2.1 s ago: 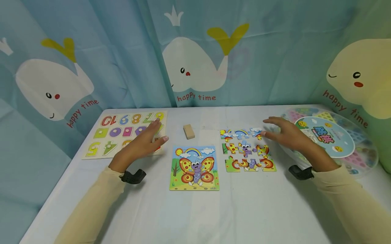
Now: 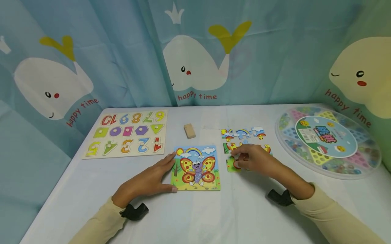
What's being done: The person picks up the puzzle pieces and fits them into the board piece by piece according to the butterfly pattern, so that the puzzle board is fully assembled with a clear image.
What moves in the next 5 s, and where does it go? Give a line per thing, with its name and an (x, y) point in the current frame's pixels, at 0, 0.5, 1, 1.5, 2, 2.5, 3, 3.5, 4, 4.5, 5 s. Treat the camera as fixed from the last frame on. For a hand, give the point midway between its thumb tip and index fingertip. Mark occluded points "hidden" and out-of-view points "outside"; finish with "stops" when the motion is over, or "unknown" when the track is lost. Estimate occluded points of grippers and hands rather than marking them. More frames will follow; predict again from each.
green corner puzzle piece: (233, 165) (232, 165) (233, 166) (232, 166) (232, 166) (229, 166) (217, 163) (199, 171) (186, 177) (182, 178) (181, 179)
right hand: (241, 160) (239, 162) (240, 164) (240, 162) (241, 161) (236, 161) (225, 159) (206, 166) (194, 170) (188, 172) (188, 171)

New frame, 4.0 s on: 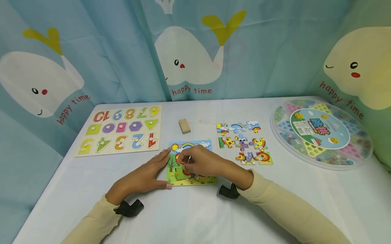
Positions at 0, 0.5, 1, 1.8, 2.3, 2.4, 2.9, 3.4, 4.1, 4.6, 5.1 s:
right hand: (189, 166) (184, 168) (183, 167) (183, 169) (182, 169) (183, 169) (188, 160) (199, 153) (214, 152) (231, 154) (242, 154)

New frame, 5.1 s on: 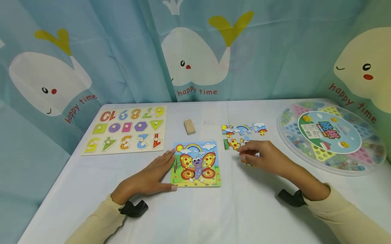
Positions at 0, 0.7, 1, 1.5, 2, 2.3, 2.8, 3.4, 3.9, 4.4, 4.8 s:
right hand: (247, 156) (259, 156) (262, 156) (261, 157) (258, 161) (257, 162) (257, 161) (260, 161) (259, 162) (256, 161) (254, 157)

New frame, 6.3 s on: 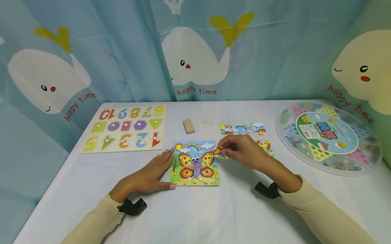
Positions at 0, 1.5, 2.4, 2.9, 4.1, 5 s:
butterfly lower body puzzle piece: (222, 152) (197, 170) (194, 173) stops
right hand: (229, 150) (202, 162) (198, 169) (196, 172) stops

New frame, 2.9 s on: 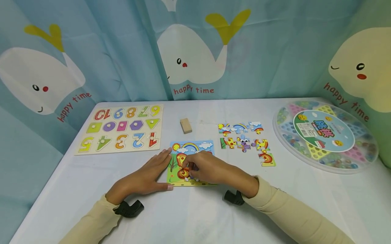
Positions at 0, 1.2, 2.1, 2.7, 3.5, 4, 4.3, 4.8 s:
right hand: (194, 172) (194, 172) (193, 173) (199, 163) (221, 158) (232, 159) (240, 157) (253, 155)

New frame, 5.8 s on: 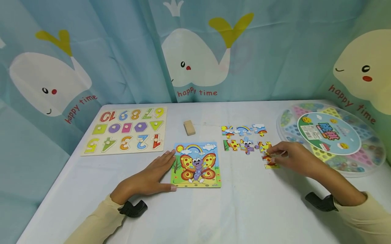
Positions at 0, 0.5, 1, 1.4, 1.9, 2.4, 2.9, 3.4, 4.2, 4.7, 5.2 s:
orange wing corner puzzle piece: (270, 162) (270, 162) (270, 163) (270, 163) (270, 163) (269, 163) (263, 162) (254, 158) (238, 159) (226, 162) (221, 165)
right hand: (278, 157) (276, 160) (277, 162) (278, 162) (278, 157) (277, 157) (274, 157) (264, 152) (247, 152) (236, 156) (231, 159)

